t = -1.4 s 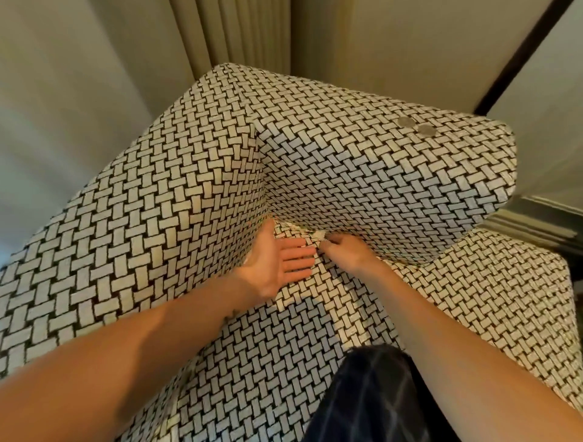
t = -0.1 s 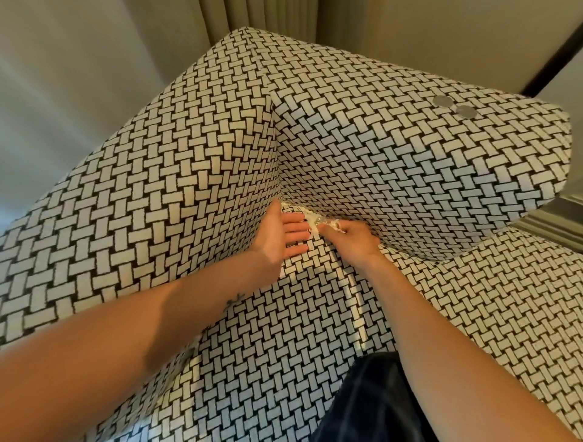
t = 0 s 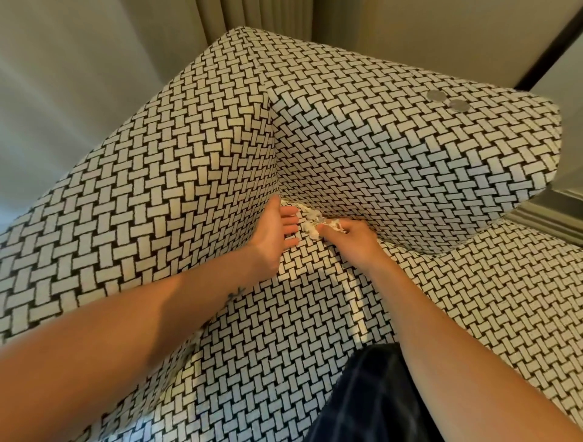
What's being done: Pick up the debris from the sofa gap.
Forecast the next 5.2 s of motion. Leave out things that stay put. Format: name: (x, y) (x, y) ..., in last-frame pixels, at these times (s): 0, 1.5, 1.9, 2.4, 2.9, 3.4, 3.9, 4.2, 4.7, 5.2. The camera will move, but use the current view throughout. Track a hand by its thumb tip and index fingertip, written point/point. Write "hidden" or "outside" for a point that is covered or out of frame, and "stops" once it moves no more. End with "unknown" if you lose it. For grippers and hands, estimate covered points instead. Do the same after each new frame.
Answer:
crumpled white tissue wad: (322, 226) (322, 267) (320, 256) (312, 235) (303, 232) (299, 229) (302, 228) (303, 230) (304, 233) (305, 219)
left hand: (276, 197)/(301, 213) (317, 268)/(324, 262) (312, 255)/(319, 241) (303, 238)/(311, 227) (286, 238)/(305, 223) (281, 239)/(298, 221) (285, 236)/(299, 220) (285, 235)/(301, 220) (291, 212)/(304, 221) (309, 234)/(312, 213)
right hand: (315, 223)/(314, 231) (323, 245)/(318, 246) (333, 230)/(324, 226) (327, 225)/(331, 210) (309, 205)/(321, 226) (317, 205)/(321, 227) (308, 204)/(320, 220) (317, 210)/(319, 227) (330, 206)/(318, 206) (315, 220)/(314, 189)

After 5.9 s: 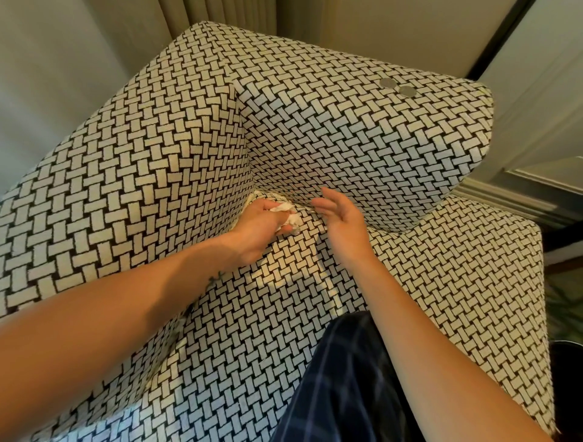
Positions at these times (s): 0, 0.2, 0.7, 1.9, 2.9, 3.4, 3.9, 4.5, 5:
crumpled white tissue wad: (288, 216) (285, 218) (276, 222) (269, 215) (262, 216) (258, 206) (257, 206) (258, 208) (261, 211)
left hand: (286, 218)/(285, 210) (284, 222)/(289, 206) (276, 212)/(284, 213) (243, 192)/(272, 199) (233, 187)/(270, 202) (228, 179)/(268, 191) (230, 180)/(265, 190) (233, 180)/(265, 191) (240, 182)/(272, 196)
right hand: (330, 220)/(322, 192) (332, 241)/(319, 218) (311, 240)/(301, 239) (281, 196)/(294, 213) (277, 204)/(290, 214) (275, 197)/(286, 204) (276, 188)/(287, 212) (281, 191)/(283, 198) (274, 186)/(274, 204)

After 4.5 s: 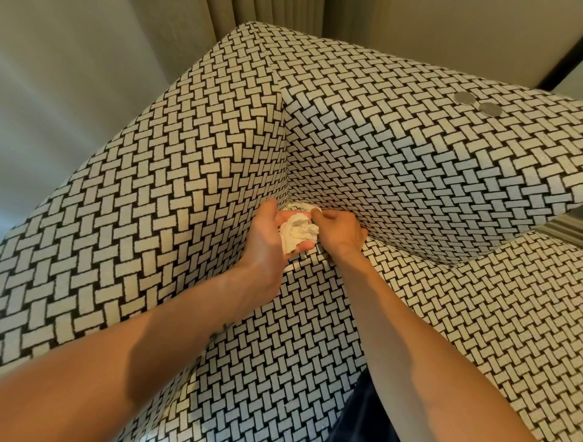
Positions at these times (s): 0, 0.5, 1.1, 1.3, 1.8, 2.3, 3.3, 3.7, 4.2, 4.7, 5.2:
crumpled white tissue wad: (298, 233) (299, 235) (300, 234) (302, 236) (313, 223) (317, 217) (308, 247) (302, 246) stops
white tissue piece: (304, 207) (307, 207) (325, 206) (325, 214) hidden hidden hidden hidden hidden hidden hidden
left hand: (272, 200)/(306, 214) (278, 202)/(314, 220) (291, 213)/(310, 221) (296, 213)/(317, 215) (303, 223)/(310, 220) (289, 236)/(299, 204) (285, 248)/(300, 230) (285, 237)/(296, 230) (272, 210)/(297, 232) stops
right hand: (318, 207)/(318, 214) (311, 202)/(309, 221) (332, 215)/(330, 195) (333, 216)/(324, 202) (323, 213)/(323, 198) (346, 206)/(342, 193) (335, 218)/(323, 213) (298, 208)/(299, 219) (291, 210)/(294, 218) (296, 213)/(292, 217) (291, 213)/(290, 215)

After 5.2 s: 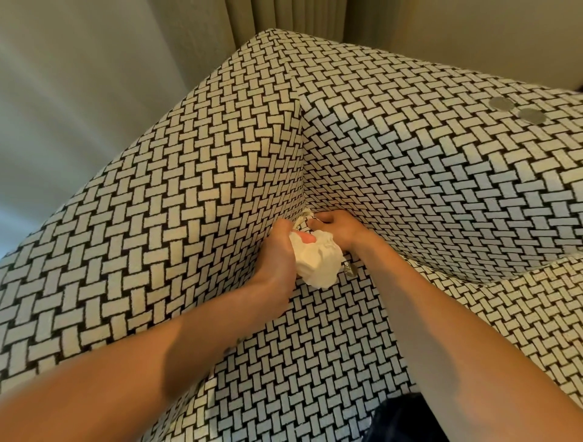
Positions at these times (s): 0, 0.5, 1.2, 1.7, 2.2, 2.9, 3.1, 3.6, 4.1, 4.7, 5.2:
crumpled white tissue wad: (318, 259) (318, 261) (322, 261) (323, 262) (325, 265) (322, 267) (322, 267) (327, 303) (298, 320) (294, 304) (554, 348)
white tissue piece: (305, 216) (305, 214) (306, 218) (306, 215) (305, 216) (311, 215) (342, 222) hidden hidden hidden hidden
left hand: (289, 221)/(315, 243) (297, 221)/(319, 242) (295, 224)/(320, 244) (294, 224)/(322, 245) (297, 226)/(324, 249) (295, 229)/(320, 247) (298, 233)/(321, 250) (338, 291)/(343, 295) (296, 311)/(292, 296) (293, 297)/(284, 280) (512, 303)/(526, 297)
right hand: (306, 223)/(306, 224) (308, 219)/(312, 230) (304, 232)/(299, 231) (303, 219)/(298, 221) (304, 218)/(300, 212) (311, 218)/(306, 211) (342, 223)/(337, 214) (330, 297)/(325, 286) (320, 308)/(311, 300) (317, 308)/(310, 287) (561, 345)/(566, 306)

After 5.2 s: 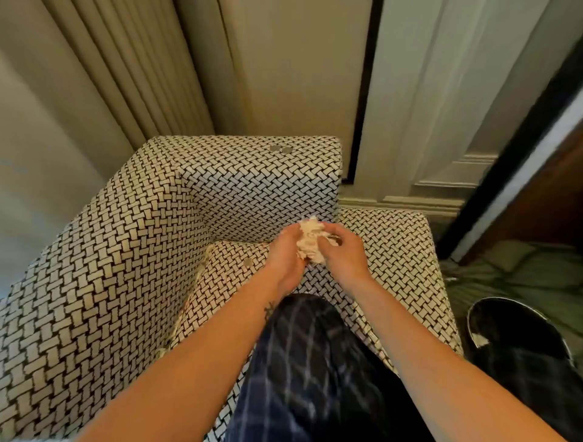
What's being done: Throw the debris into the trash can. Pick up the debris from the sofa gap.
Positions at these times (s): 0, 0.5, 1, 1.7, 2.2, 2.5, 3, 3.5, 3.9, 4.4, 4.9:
crumpled white tissue wad: (312, 240) (490, 266) (527, 321) (529, 342) hidden hidden hidden hidden hidden hidden hidden
twisted white tissue scrap: hidden hidden hidden hidden hidden hidden (204, 251) (204, 251) (204, 251) (200, 253) (201, 273)
left hand: (300, 231)/(312, 229) (479, 263)/(484, 254) (524, 304)/(535, 311) (501, 282)/(510, 288) (371, 240)/(381, 245) (261, 241)/(277, 246) (179, 266)/(203, 269) (185, 274)/(212, 281) (183, 285)/(214, 283) (185, 285)/(216, 281) (188, 277)/(214, 280)
right hand: (320, 240)/(320, 224) (496, 270)/(490, 253) (544, 327)/(533, 312) (532, 302)/(520, 288) (400, 243)/(389, 235) (306, 235)/(294, 228) (236, 245)/(224, 241) (211, 257)/(205, 252) (202, 259)/(210, 243) (205, 249)/(208, 246) (212, 265)/(212, 267)

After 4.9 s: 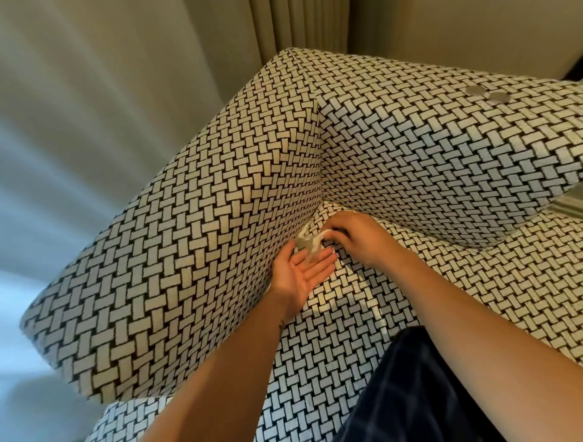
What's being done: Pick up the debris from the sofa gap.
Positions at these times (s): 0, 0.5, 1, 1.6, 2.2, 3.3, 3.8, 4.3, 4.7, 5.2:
twisted white tissue scrap: (312, 242) (310, 259) (311, 285) (308, 283) (311, 285) (310, 286) (311, 286) (344, 262) (442, 177) (479, 154)
silver coin: (366, 241) (366, 241) (366, 241) (366, 241) (366, 241) (365, 238) (368, 245) (388, 226) (491, 114) (498, 98)
left hand: (295, 241)/(320, 251) (311, 255)/(324, 253) (304, 282)/(308, 275) (303, 280)/(310, 275) (304, 287)/(309, 276) (304, 277)/(314, 275) (307, 277)/(315, 275) (334, 253)/(351, 252) (421, 166)/(440, 167) (459, 141)/(476, 145)
right hand: (325, 234)/(323, 235) (320, 252)/(313, 249) (308, 246)/(302, 238) (285, 253)/(299, 245) (293, 252)/(295, 246) (367, 238)/(364, 231) (364, 248)/(365, 240) (393, 224)/(386, 217) (510, 104)/(497, 92) (512, 89)/(501, 85)

